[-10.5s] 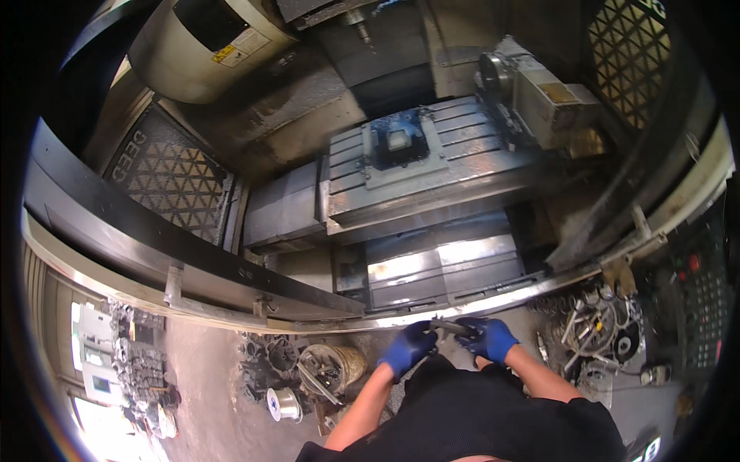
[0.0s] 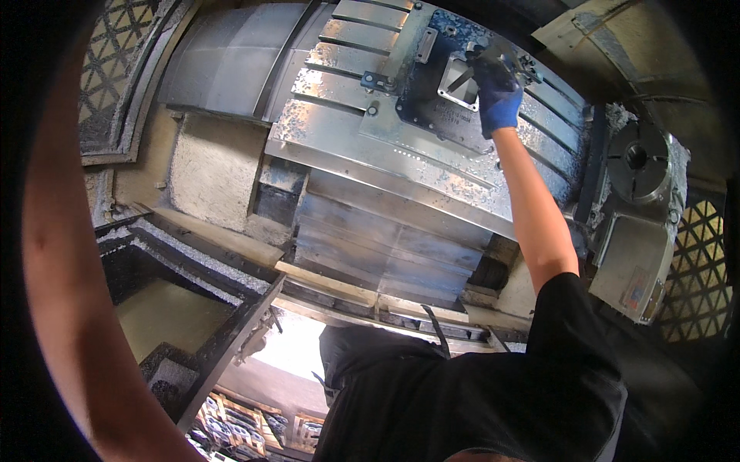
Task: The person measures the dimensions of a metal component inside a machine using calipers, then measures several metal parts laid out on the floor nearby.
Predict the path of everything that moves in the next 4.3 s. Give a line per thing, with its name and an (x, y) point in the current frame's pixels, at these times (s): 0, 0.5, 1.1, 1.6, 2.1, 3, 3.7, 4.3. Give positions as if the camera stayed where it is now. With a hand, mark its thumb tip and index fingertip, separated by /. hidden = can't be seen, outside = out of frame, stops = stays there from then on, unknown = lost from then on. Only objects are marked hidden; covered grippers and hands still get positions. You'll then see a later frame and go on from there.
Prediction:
steel vernier caliper: (468, 75) (498, 296) outside outside outside outside (437, 453) (463, 432)
right hand: (475, 65)/(477, 57) (495, 299)/(507, 272) outside outside outside outside (433, 461)/(454, 453) (454, 454)/(463, 443)

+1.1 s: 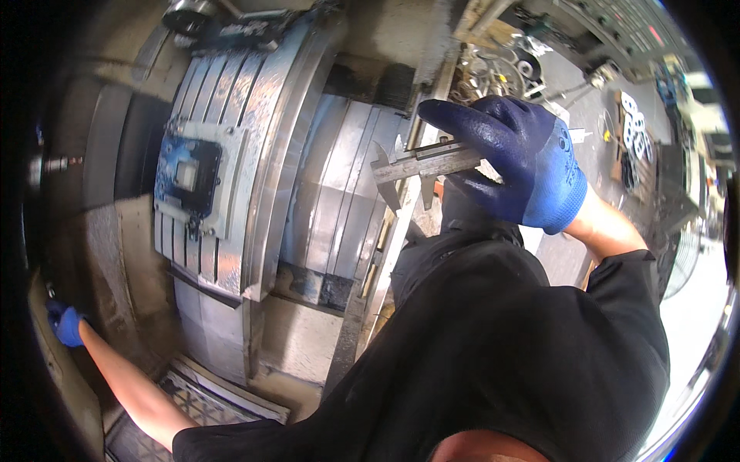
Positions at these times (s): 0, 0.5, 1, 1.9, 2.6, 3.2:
steel vernier caliper: (458, 157) (582, 178) (632, 121) (640, 125) (552, 155) (501, 119)
left hand: (51, 298)/(54, 310) (45, 296)/(47, 305) (95, 269)/(93, 284) (357, 245)/(356, 245) (534, 154)/(527, 160) (405, 104)/(432, 102)
right hand: (464, 176)/(430, 108) (576, 189)/(592, 129) (624, 131)/(638, 84) (634, 133)/(642, 100) (559, 164)/(547, 131) (534, 133)/(521, 118)

